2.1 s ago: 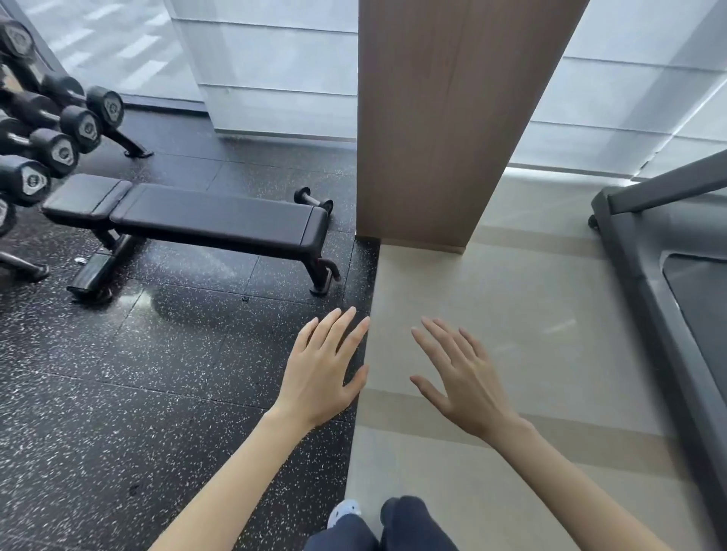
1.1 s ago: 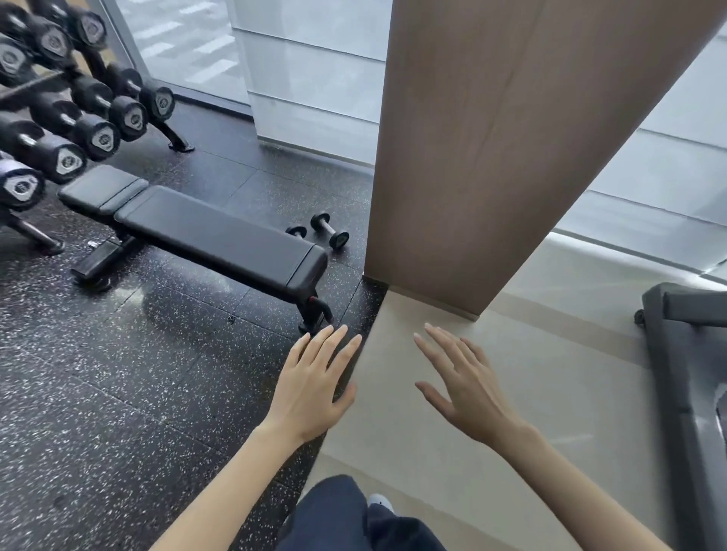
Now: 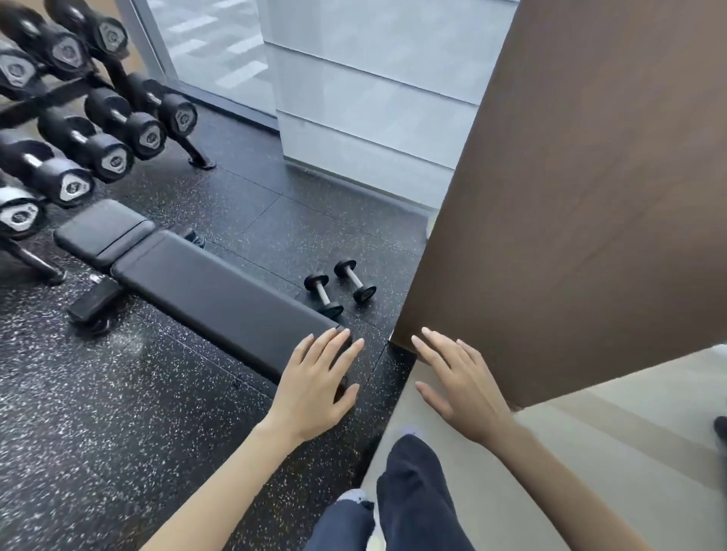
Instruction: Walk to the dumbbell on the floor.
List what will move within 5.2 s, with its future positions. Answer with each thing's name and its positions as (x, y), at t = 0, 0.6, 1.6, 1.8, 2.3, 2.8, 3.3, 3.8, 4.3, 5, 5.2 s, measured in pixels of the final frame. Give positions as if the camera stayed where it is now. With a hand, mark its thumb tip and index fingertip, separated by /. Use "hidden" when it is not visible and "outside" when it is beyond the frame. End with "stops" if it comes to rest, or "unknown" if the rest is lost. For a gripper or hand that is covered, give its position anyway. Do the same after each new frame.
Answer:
left hand: (353, 384)/(356, 343) (384, 280)/(375, 253) (342, 190)/(336, 173) (341, 195)/(333, 179) (335, 193)/(330, 180) (309, 150)/(316, 139) (296, 140)/(309, 130) (320, 141)/(332, 132) (320, 144)/(336, 142) (310, 214)/(322, 217) (312, 245)/(322, 246)
right hand: (419, 381)/(416, 338) (426, 254)/(413, 229) (366, 173)/(358, 156) (369, 178)/(361, 162) (370, 174)/(363, 160) (347, 140)/(353, 131) (334, 134)/(345, 127) (353, 133)/(362, 125) (353, 143)/(365, 141) (330, 228)/(340, 229) (328, 262)/(339, 259)

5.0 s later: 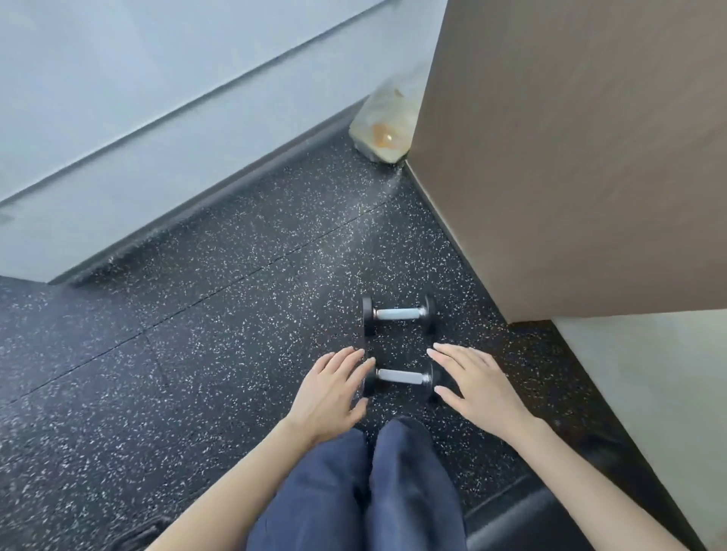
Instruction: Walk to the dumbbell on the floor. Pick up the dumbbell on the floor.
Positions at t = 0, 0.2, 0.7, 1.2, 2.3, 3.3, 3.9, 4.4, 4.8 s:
small black dumbbell with chrome handle: (401, 377) (401, 377) (401, 377) (400, 377) (400, 377) (387, 366) (386, 366) (391, 358) (371, 396)
left hand: (365, 404)/(368, 369) (372, 392)/(368, 366) (378, 386)/(376, 364) (378, 388)/(375, 356) (379, 382)/(372, 349) (367, 380)/(361, 346) (367, 380)/(362, 347) (367, 364)/(361, 329) (314, 450)/(284, 369)
right hand: (438, 387)/(431, 354) (424, 381)/(421, 354) (404, 380)/(400, 361) (389, 383)/(388, 366) (423, 382)/(432, 356) (379, 368)/(383, 361) (366, 372)/(374, 364) (364, 363)/(375, 350) (319, 428)/(337, 389)

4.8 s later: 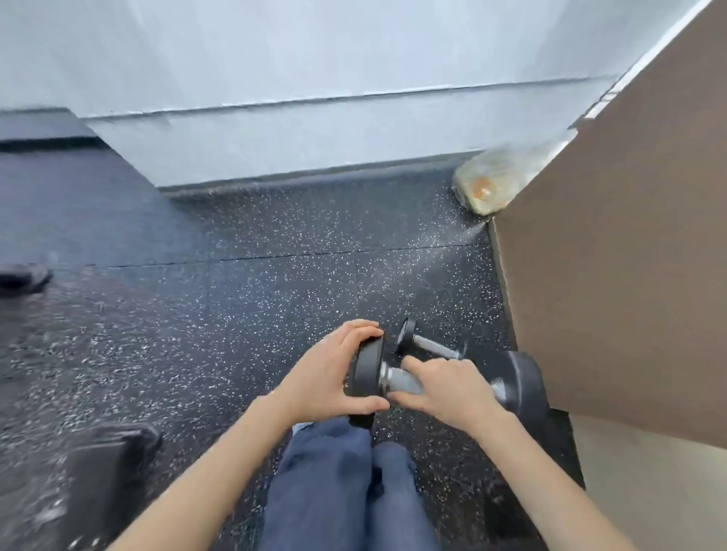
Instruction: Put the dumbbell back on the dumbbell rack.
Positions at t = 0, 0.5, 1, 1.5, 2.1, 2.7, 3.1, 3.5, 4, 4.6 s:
small black dumbbell with chrome handle: (443, 385) (250, 299) outside outside outside outside outside outside outside outside
right hand: (386, 392)/(408, 369) outside/(15, 346) unknown

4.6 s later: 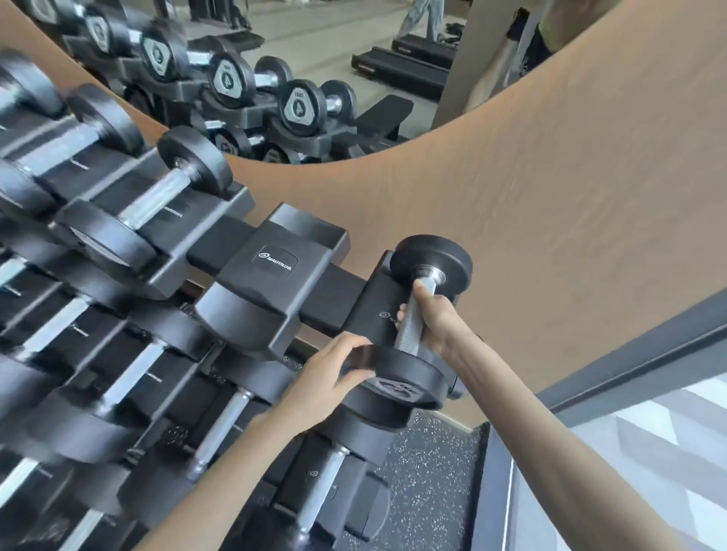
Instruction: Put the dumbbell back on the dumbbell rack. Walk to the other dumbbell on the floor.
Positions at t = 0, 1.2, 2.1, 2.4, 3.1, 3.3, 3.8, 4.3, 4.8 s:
small black dumbbell with chrome handle: (413, 320) (410, 304) (410, 304) hidden hidden hidden hidden hidden hidden
left hand: (376, 370)/(370, 345) (299, 418)/(315, 379) outside unknown
right hand: (411, 285)/(405, 302) (397, 506)/(438, 454) unknown

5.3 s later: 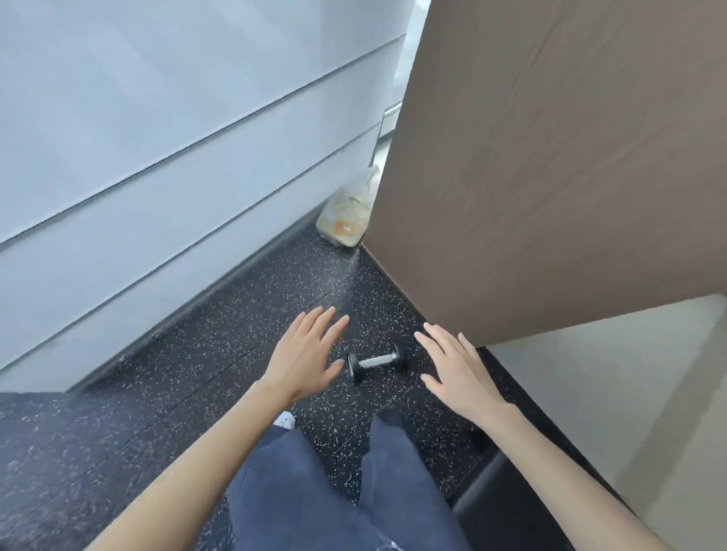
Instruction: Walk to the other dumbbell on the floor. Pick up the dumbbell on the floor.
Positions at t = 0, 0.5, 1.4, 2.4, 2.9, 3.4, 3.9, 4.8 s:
left hand: (343, 360)/(343, 319) (379, 373)/(364, 343) (361, 371)/(346, 360) (361, 362)/(351, 356) (359, 360)/(352, 354) (362, 364)/(348, 352) (364, 362)/(355, 349) (358, 375)/(345, 358)
right hand: (423, 370)/(417, 326) (455, 357)/(441, 324) (396, 359)/(394, 344) (393, 354)/(398, 344) (393, 353)/(398, 344) (389, 357)/(391, 341) (366, 367)/(367, 356) (364, 364)/(366, 355)

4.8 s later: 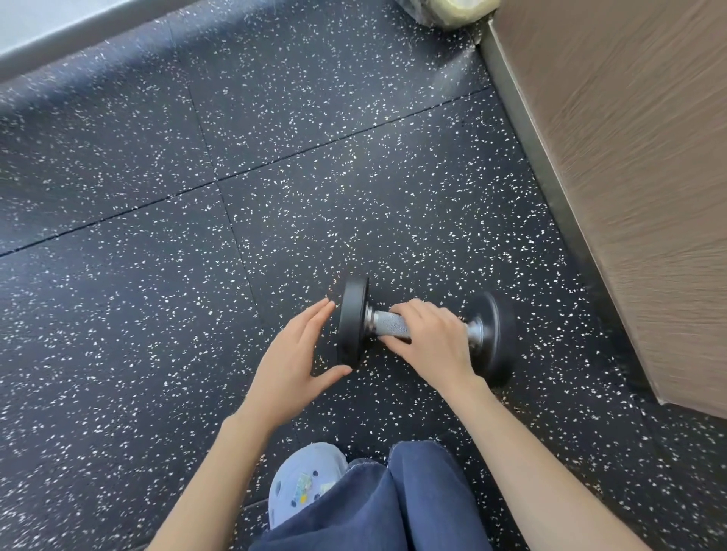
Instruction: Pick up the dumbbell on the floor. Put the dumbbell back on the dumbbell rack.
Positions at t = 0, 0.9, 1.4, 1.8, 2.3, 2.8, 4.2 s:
small black dumbbell with chrome handle: (423, 328) (434, 274) (461, 330) hidden hidden hidden hidden
left hand: (352, 363)/(333, 299) (330, 320)/(316, 291) (246, 369)/(228, 305) unknown
right hand: (383, 335)/(397, 313) (379, 283)/(415, 271) (335, 319)/(403, 301) unknown

